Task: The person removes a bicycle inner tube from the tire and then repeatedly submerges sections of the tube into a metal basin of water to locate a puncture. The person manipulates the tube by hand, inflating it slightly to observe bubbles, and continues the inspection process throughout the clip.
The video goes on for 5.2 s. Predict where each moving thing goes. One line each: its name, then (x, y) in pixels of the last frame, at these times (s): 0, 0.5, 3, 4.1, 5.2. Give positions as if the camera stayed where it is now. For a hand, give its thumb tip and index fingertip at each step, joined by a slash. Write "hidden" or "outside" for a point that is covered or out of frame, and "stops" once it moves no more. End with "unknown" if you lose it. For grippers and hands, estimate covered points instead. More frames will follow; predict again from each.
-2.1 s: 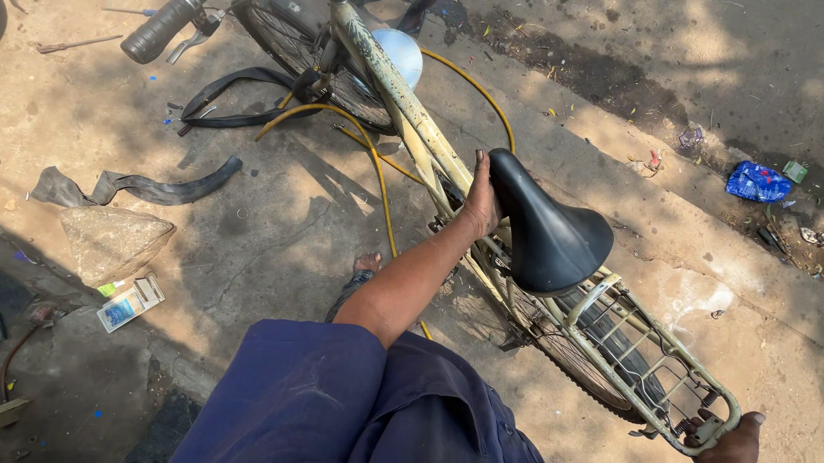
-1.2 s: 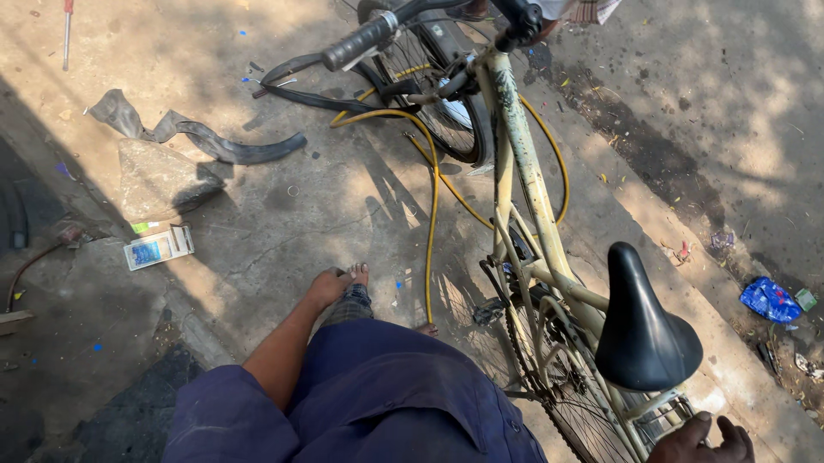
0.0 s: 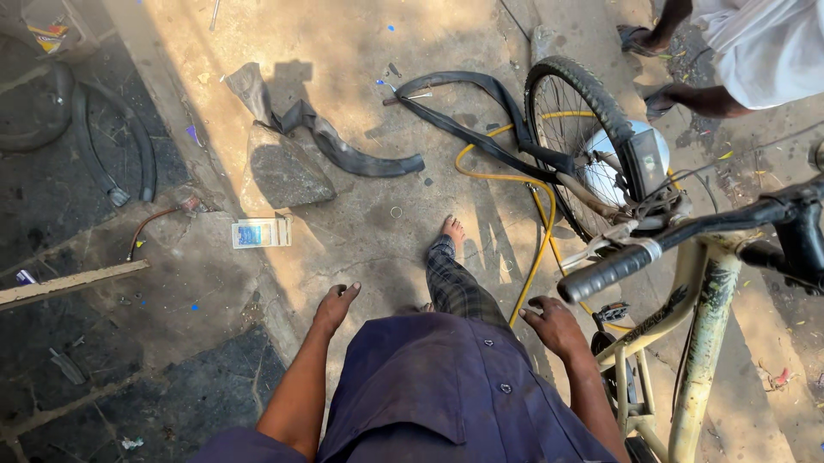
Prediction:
black inner tube with valve: (457, 116) (457, 116) (457, 116) (481, 139) (534, 186)
yellow air hose: (550, 219) (550, 219) (574, 225) (555, 250) (567, 257)
left hand: (363, 277)/(346, 280) (374, 194)/(351, 192) (411, 116)/(398, 101) (440, 97)/(428, 84) (523, 224)/(540, 210)
right hand: (522, 307)/(534, 299) (515, 280)/(524, 278) (515, 208)/(527, 214) (527, 310)/(541, 296) (522, 273)/(535, 284)

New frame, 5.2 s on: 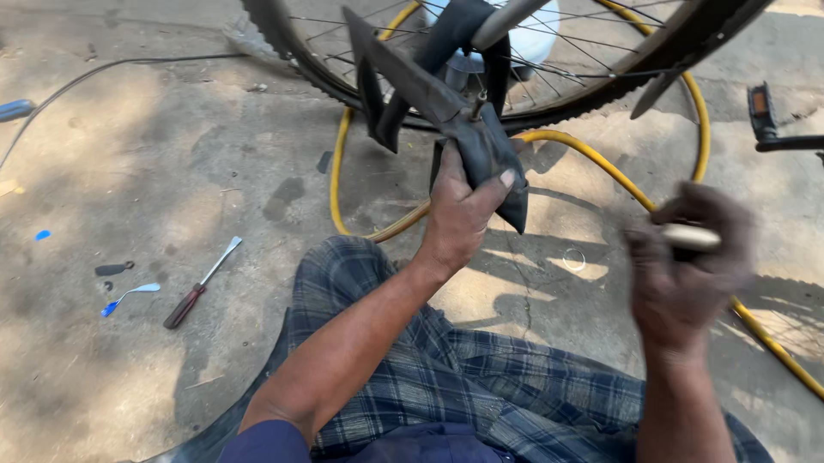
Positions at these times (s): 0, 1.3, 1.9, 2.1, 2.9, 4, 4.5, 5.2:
black inner tube with valve: (438, 103) (448, 159) (467, 178) (462, 176) (447, 166) (300, 186) (241, 136) (457, 51)
yellow air hose: (592, 154) (649, 174) (672, 195) (657, 190) (664, 187) (652, 203) (643, 194) (643, 194)
left hand: (508, 174)/(495, 127) (495, 197)/(484, 138) (528, 235)/(529, 174) (529, 232)/(527, 181) (520, 225)/(517, 178) (145, 214)/(136, 190) (81, 303)/outside (248, 172)/(212, 134)
right hand: (625, 232)/(675, 212) (624, 204)/(619, 207) (570, 185)/(536, 214) (567, 186)/(534, 212) (528, 199)/(514, 202) (504, 226)/(514, 220) (505, 57)/(523, 28) (734, 66)/(729, 77)

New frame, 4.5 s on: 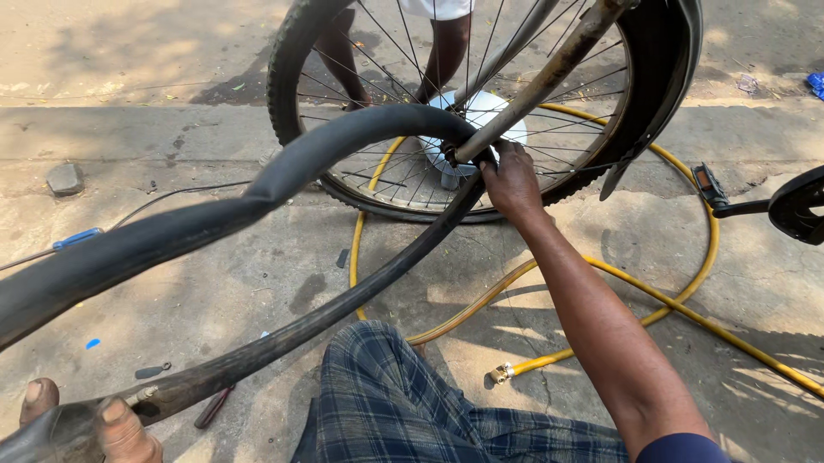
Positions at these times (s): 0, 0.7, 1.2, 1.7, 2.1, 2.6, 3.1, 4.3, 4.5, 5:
black inner tube with valve: (270, 244) (442, 154) (526, 174) (496, 212) (475, 214) (479, 218) (461, 220) (456, 213) (460, 222) (459, 225)
yellow air hose: (599, 266) (599, 266) (599, 266) (599, 266) (605, 267) (616, 258) (603, 270) (595, 269) (602, 269) (628, 271)
left hand: (127, 400)/(29, 403) (277, 273)/(249, 245) (493, 237)/(483, 244) (473, 253)/(448, 207) (459, 251)/(439, 199) (453, 253)/(455, 199) (488, 255)/(469, 209) (486, 251)/(471, 210) (484, 256)/(473, 217) (476, 257)/(461, 218)
right hand: (483, 165)/(494, 143) (672, 155)/(673, 163) (508, 330)/(504, 306) (492, 389)/(483, 374) (495, 372)/(500, 350) (546, 287)/(565, 287) (498, 208)/(494, 239) (492, 214)/(486, 238) (488, 224)/(483, 240) (475, 226)/(471, 238)

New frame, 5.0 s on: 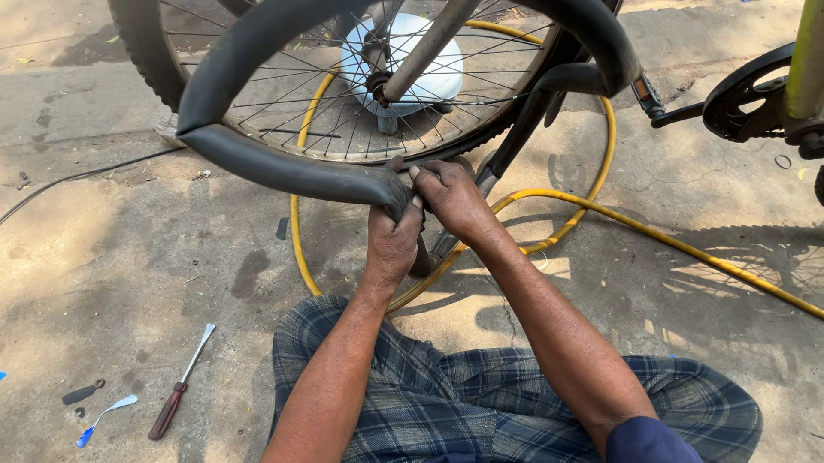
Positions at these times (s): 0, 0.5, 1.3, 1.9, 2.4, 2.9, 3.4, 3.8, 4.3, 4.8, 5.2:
black inner tube with valve: (380, 174) (347, 183) (336, 180) (309, 201) (319, 226) (332, 243) (301, 442) (301, 442) (301, 442) (331, 271) (335, 275)
yellow air hose: (573, 199) (575, 198) (562, 191) (574, 173) (542, 190) (640, 254) (640, 254) (640, 254) (640, 254) (640, 254) (575, 257)
left hand: (419, 203)/(398, 163) (401, 201)/(380, 160) (399, 200)/(377, 162) (288, 180)/(245, 168) (244, 194)/(225, 202) (234, 194)/(220, 210) (299, 147)/(248, 122) unknown
right hand: (413, 169)/(412, 183) (396, 169)/(405, 184) (394, 167)/(399, 187) (424, 212)/(432, 215) (494, 233)/(499, 226) (420, 282)/(418, 235) (445, 201)/(448, 168) (677, 224)/(604, 34) (483, 125)/(488, 75) (465, 272)/(469, 234) (472, 312)/(488, 290)

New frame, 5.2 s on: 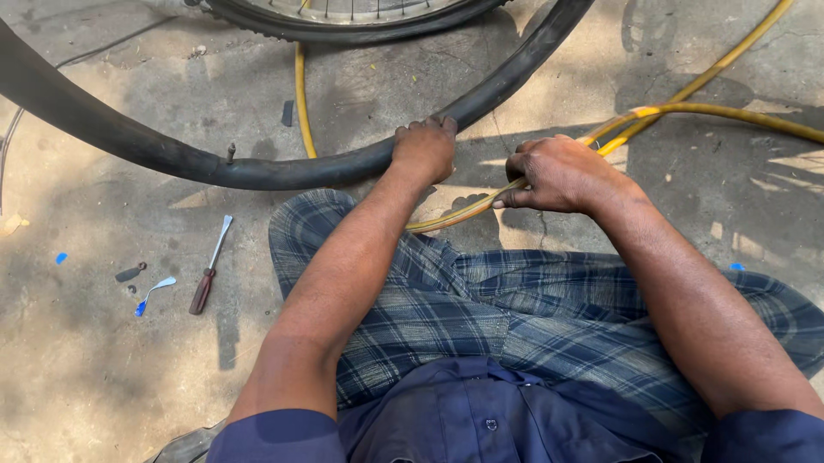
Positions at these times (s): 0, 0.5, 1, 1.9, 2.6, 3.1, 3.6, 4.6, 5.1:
black inner tube with valve: (348, 165) (336, 176) (316, 161) (360, 153) (377, 143) (326, 145) (322, 152) stops
yellow air hose: (624, 122) (574, 158) (595, 138) (567, 119) (506, 109) stops
left hand: (442, 153)/(444, 127) (418, 149)/(417, 115) (402, 124)/(396, 108) (425, 124)/(427, 118) (475, 88)/(480, 81) (499, 32)/(493, 31) outside (43, 340)/(43, 342) (93, 322)/(94, 331)
right hand: (498, 207)/(521, 183) (506, 231)/(520, 215) (493, 171)/(516, 161) (485, 118)/(513, 96) (531, 115)/(565, 79) (525, 119)/(555, 89) (529, 120)/(558, 90) unknown

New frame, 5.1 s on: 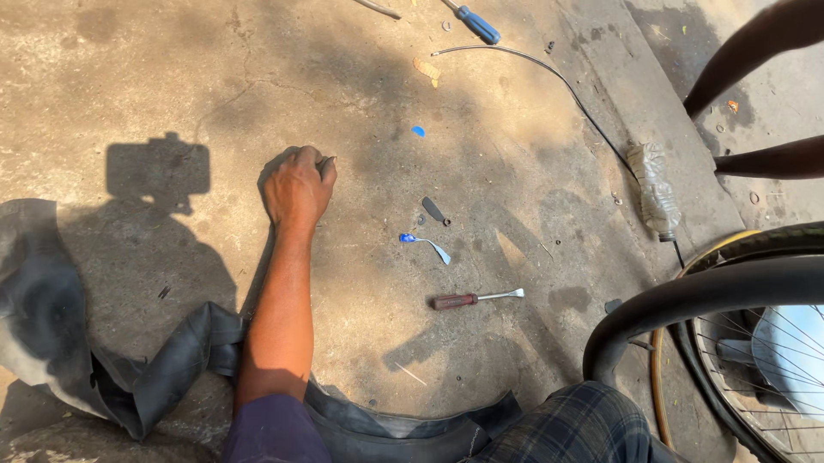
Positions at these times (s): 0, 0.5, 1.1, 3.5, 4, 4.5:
metal basin: hidden hidden hidden hidden outside (329, 84)
left hand: (331, 164)/(316, 163) (338, 171)/(322, 164) (344, 186)/(335, 176) (341, 184)/(333, 168) (317, 184)/(314, 173) (192, 143)/(184, 132)

